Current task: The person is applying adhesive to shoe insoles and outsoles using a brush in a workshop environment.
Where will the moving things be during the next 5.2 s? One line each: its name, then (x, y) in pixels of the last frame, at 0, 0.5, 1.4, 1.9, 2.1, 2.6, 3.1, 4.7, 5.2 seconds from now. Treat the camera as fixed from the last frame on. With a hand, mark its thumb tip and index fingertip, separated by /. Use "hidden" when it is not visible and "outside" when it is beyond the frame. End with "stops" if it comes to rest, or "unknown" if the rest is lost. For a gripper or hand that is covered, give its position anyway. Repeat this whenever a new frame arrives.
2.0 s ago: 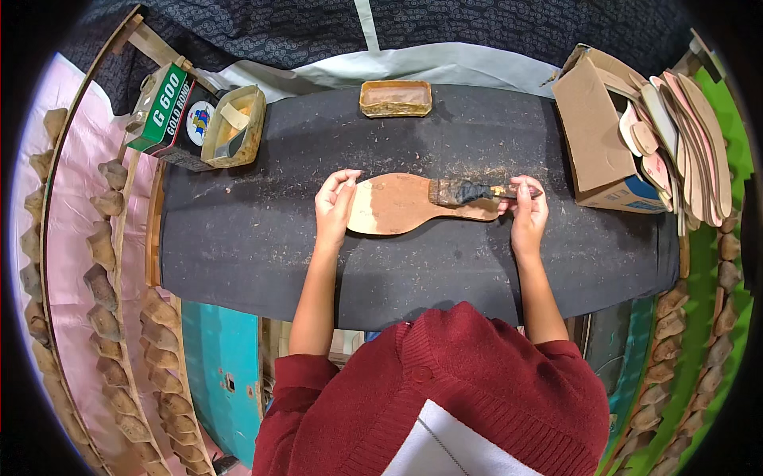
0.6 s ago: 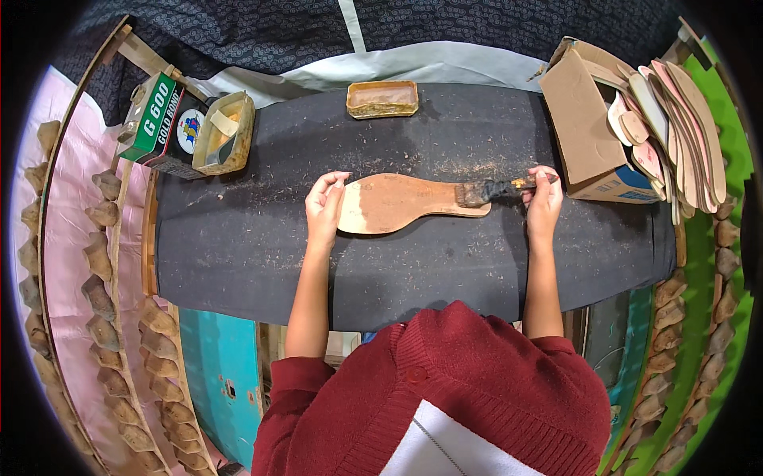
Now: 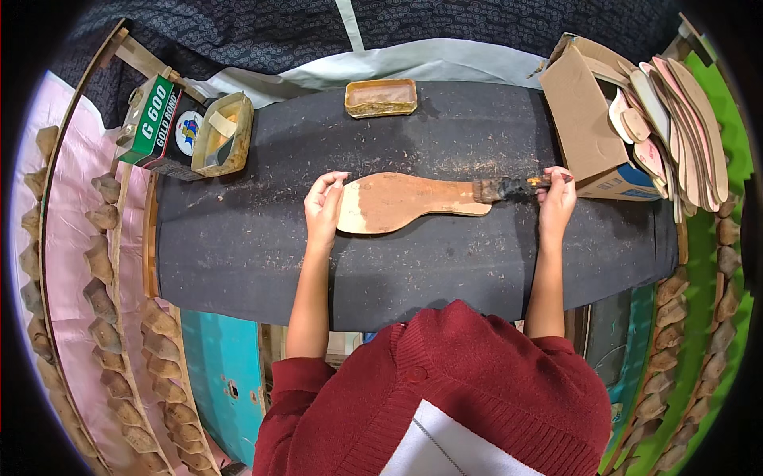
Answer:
glue brush with black-wrapped wooden handle: (519, 187) (531, 190) (504, 190) (503, 193) (522, 191) (529, 191) (528, 195) (523, 199) (514, 203)
right hand: (559, 170)/(551, 171) (566, 173)/(559, 173) (548, 173)/(540, 174) (545, 173)/(536, 175) (561, 173)/(553, 173) (567, 175)/(559, 176) (566, 175)/(558, 175) (563, 179)/(555, 181) (547, 186)/(540, 187)

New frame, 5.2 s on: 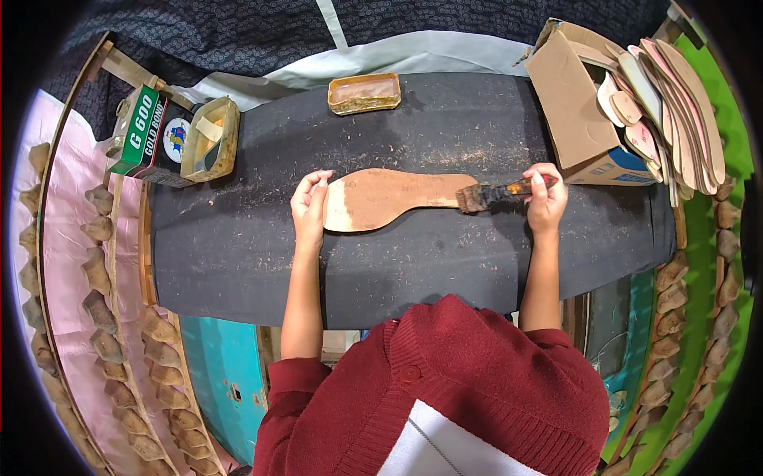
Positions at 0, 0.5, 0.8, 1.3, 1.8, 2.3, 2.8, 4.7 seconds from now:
glue brush with black-wrapped wooden handle: (503, 193) (466, 195) (494, 196) (484, 195) (483, 195) (506, 199) (516, 199) (521, 192)
right hand: (536, 173)/(529, 175) (509, 179)/(504, 177) (527, 179)/(521, 179) (519, 176)/(512, 179) (522, 176)/(514, 177) (547, 178)/(539, 179) (551, 178)/(544, 181) (557, 166)/(549, 169)

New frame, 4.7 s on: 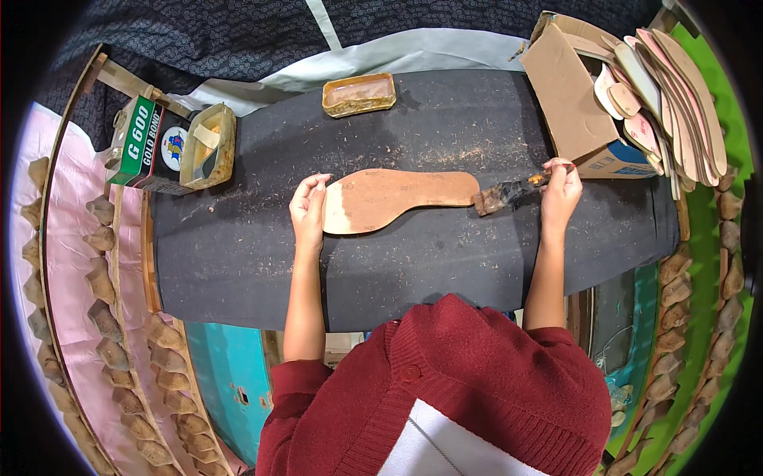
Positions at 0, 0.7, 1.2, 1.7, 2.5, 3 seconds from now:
glue brush with black-wrapped wooden handle: (520, 189) (443, 87) (388, 80) (386, 85) (376, 88) (376, 88)
tan shoe insole: hidden (384, 198) (379, 195) (379, 193) (375, 185) (376, 186)
right hand: (556, 161)/(548, 164) (484, 73)/(473, 78) (414, 62)/(412, 68) (416, 64)/(412, 72) (392, 111)/(395, 113) (319, 164)/(324, 160)

